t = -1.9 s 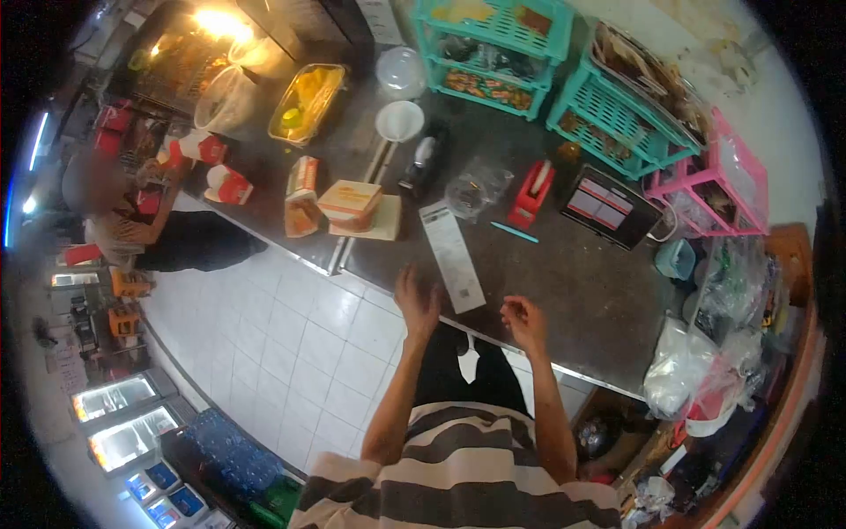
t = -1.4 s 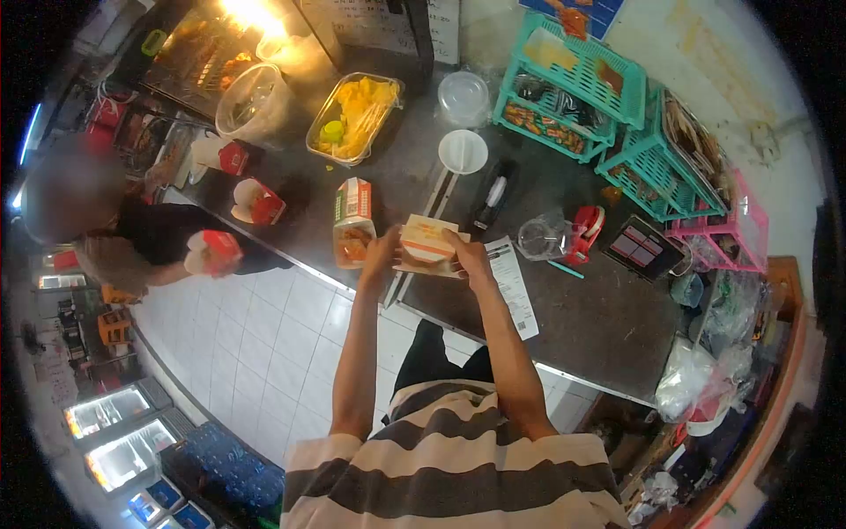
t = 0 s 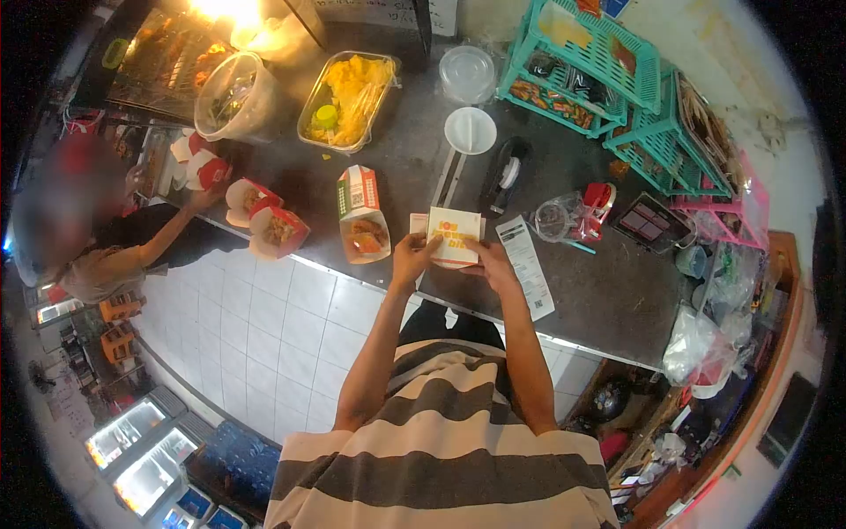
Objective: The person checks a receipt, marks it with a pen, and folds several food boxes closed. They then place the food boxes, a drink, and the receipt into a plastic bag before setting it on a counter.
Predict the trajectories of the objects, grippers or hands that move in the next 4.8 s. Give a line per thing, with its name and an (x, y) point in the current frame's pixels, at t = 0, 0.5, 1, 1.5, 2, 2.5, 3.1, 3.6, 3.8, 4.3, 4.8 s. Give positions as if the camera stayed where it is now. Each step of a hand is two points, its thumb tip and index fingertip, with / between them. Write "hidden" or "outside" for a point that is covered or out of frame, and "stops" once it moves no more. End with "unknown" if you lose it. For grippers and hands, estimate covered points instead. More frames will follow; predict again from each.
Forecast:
small white burger box with yellow lettering: (453, 235) (452, 238) (455, 241) (459, 240) (459, 241) (456, 240) (460, 240) (462, 241) (462, 240) (474, 239) (477, 242)
left hand: (434, 236)/(429, 236) (436, 239)/(435, 238) (434, 241)/(433, 236) (435, 242)/(436, 234) (434, 243)/(437, 235) (432, 257)/(433, 244) (432, 241)/(429, 226) (436, 234)/(434, 219) (436, 228)/(437, 217) (445, 233)/(455, 228) (464, 249)/(466, 239)
right hand: (470, 236)/(466, 245) (470, 247)/(466, 247) (471, 252)/(466, 251) (471, 257)/(470, 253) (471, 256)/(485, 245) (471, 253)/(478, 246) (468, 254)/(474, 251) (473, 253)/(477, 248) (472, 252)/(480, 242) (484, 251)/(489, 236) (486, 252)/(492, 240)

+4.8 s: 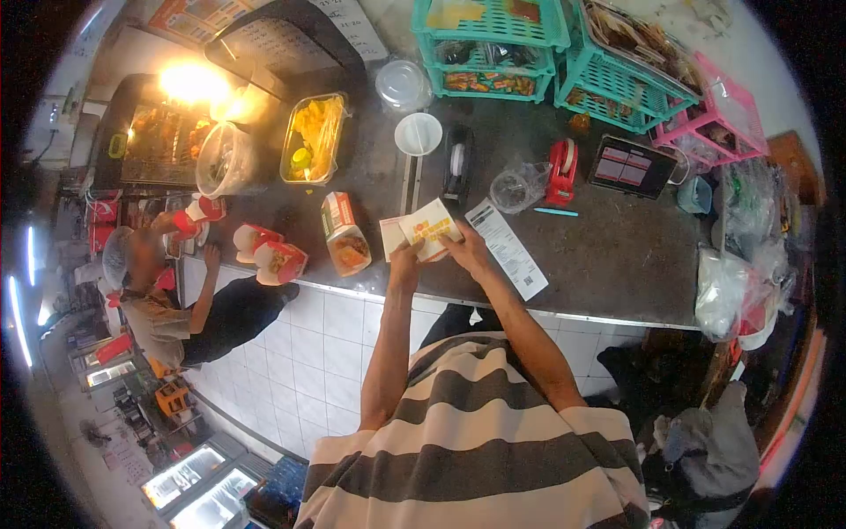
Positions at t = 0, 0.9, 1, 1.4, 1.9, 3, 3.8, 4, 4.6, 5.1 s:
small white burger box with yellow lettering: (430, 229) (429, 226) (429, 226) (421, 229) (418, 229) (394, 215) (398, 233) (400, 232) (421, 231) (422, 234)
left hand: (421, 239)/(425, 230) (424, 241)/(418, 229) (426, 241)/(418, 228) (414, 241)/(407, 234) (408, 239)/(404, 232) (385, 225)/(397, 211) (381, 239)/(387, 224) (386, 240)/(397, 226) (408, 232)/(401, 226) (402, 234)/(409, 244)
right hand: (441, 236)/(448, 225) (442, 240)/(455, 227) (442, 239)/(454, 228) (438, 242)/(446, 226) (433, 238)/(436, 231) (402, 253)/(408, 246) (431, 239)/(427, 205) (433, 234)/(429, 200) (436, 228)/(439, 230) (434, 221)/(435, 226)

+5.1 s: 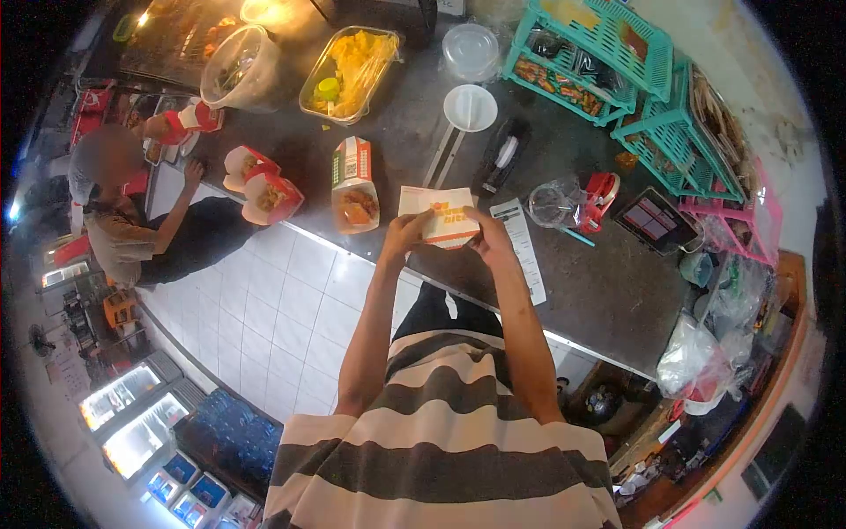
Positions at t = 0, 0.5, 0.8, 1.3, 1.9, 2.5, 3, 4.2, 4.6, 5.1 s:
small white burger box with yellow lettering: (449, 218) (448, 214) (446, 218) (448, 221) (445, 219) (444, 219) (446, 216) (366, 257) (336, 218) (335, 194)
left hand: (429, 212)/(430, 223) (428, 207)/(431, 216) (431, 218)/(423, 214) (433, 222)/(430, 216) (427, 220)/(418, 218) (422, 222)/(422, 215) (426, 216)/(426, 208) (348, 254)/(365, 246) (321, 211)/(342, 210) (314, 184)/(342, 183)
right hand: (468, 210)/(465, 214) (474, 203)/(474, 217) (472, 218)/(480, 233) (474, 222)/(470, 229) (465, 224)/(471, 229) (465, 225)/(471, 228) (459, 225)/(468, 225) (494, 168)/(495, 177) (483, 205)/(484, 213) (501, 221)/(509, 226)

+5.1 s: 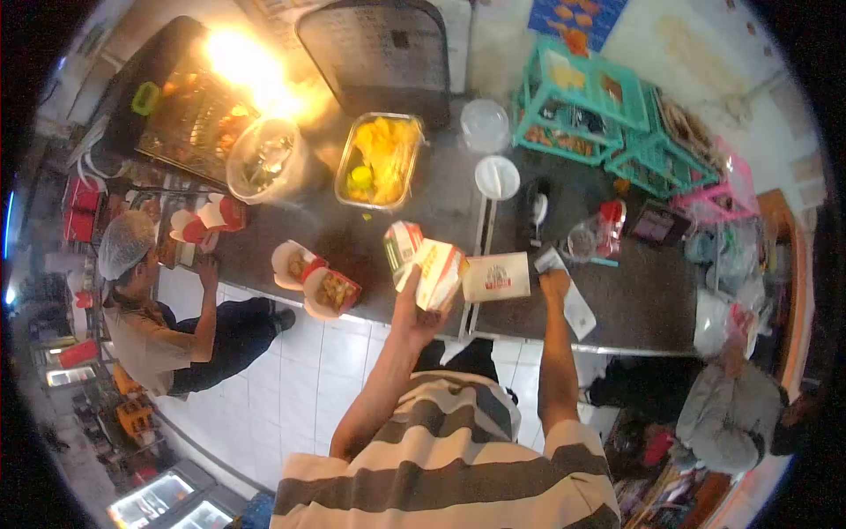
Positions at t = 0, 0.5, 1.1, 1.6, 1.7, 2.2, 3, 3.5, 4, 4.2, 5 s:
small white burger box with yellow lettering: (435, 274) (448, 277) (472, 259) (489, 259) (493, 257) (520, 276) (558, 343) (548, 356) (538, 353) (551, 338) (573, 311)
long white paper receipt: (566, 291) (525, 266) (547, 306) (591, 289) (591, 289) (591, 289) (591, 289) (591, 289) (591, 289) (591, 289) (479, 207)
left hand: (415, 268)/(435, 264) (425, 272)/(450, 268) (462, 256)/(480, 253) (484, 256)/(493, 252) (488, 255)/(498, 252) (506, 273)/(527, 264) (565, 340)/(550, 329) (552, 349)/(536, 337) (534, 338)/(525, 333) (496, 314)/(494, 320) (464, 227)/(465, 229)
right hand: (543, 269)/(550, 271) (518, 277)/(519, 283) (511, 307)/(511, 314) (563, 352)/(567, 359) (575, 351)/(580, 359) (543, 303)/(551, 307) (594, 338)/(573, 325) (556, 359)/(556, 343) (546, 355)/(547, 337) (561, 340)/(561, 329) (583, 313)/(603, 309)

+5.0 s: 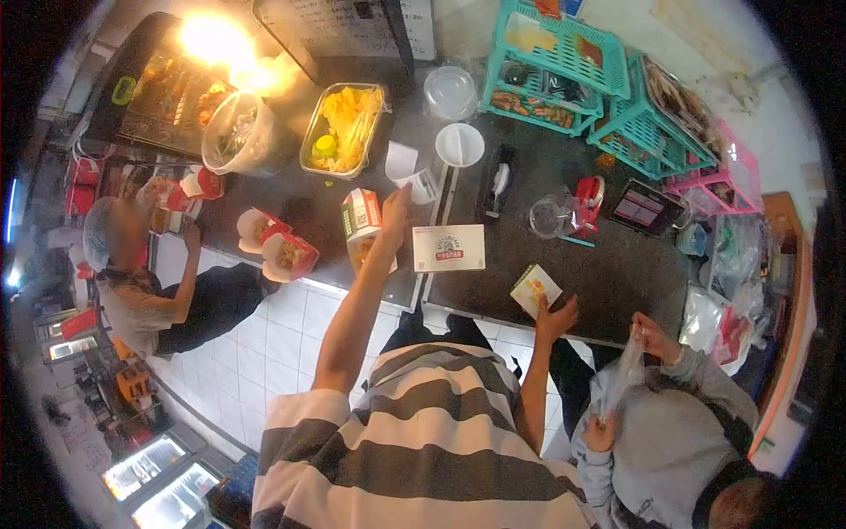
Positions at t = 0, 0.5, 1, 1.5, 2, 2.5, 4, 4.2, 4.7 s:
rectangular chicken meal box with red logo: (448, 247) (428, 205) (433, 213) (451, 226) (456, 238) (455, 242) (433, 255) (435, 255) (443, 253)
long white paper receipt: (410, 173) (394, 154) stops
left hand: (411, 195)/(415, 196) (444, 285)/(442, 268) (449, 283)/(443, 266) (451, 279)/(442, 265) (451, 268)/(447, 264) (451, 268)/(446, 265) (444, 295)/(448, 286) stops
right hand: (546, 294)/(570, 292) (461, 260)/(480, 222) (461, 264)/(469, 222) (461, 264)/(473, 226) (460, 261)/(474, 225) (459, 261)/(475, 227) (464, 275)/(458, 233) stops

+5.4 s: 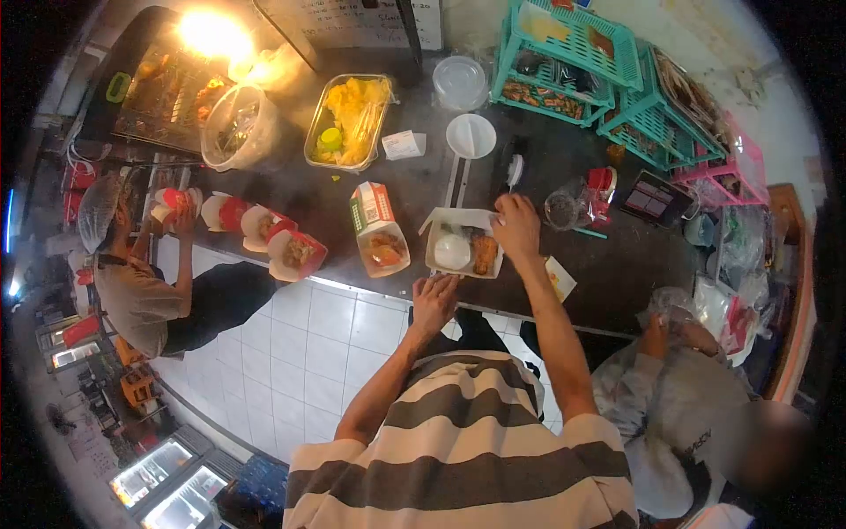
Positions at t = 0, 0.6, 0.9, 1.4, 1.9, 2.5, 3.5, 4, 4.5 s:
clear packet of dark sauce: (472, 234) (468, 236) (474, 241) (563, 80) hidden hidden hidden hidden hidden
orange sauce packet: hidden hidden hidden hidden (592, 31) (562, 122) hidden hidden hidden
left hand: (453, 296)/(459, 277) (429, 219)/(429, 203) (420, 231)/(414, 210) (377, 274)/(375, 263) (382, 267)/(378, 259) (428, 252)/(414, 224) (426, 249)/(429, 229) (434, 248)/(438, 235) (443, 264)/(442, 229)
right hand: (492, 217)/(494, 207) (477, 235)/(481, 228) (497, 234)/(501, 231) (551, 104)/(550, 99) (583, 16)/(588, 21) (580, 125)/(589, 122) (508, 271)/(512, 258) (502, 267)/(509, 253) (490, 270)/(499, 244)

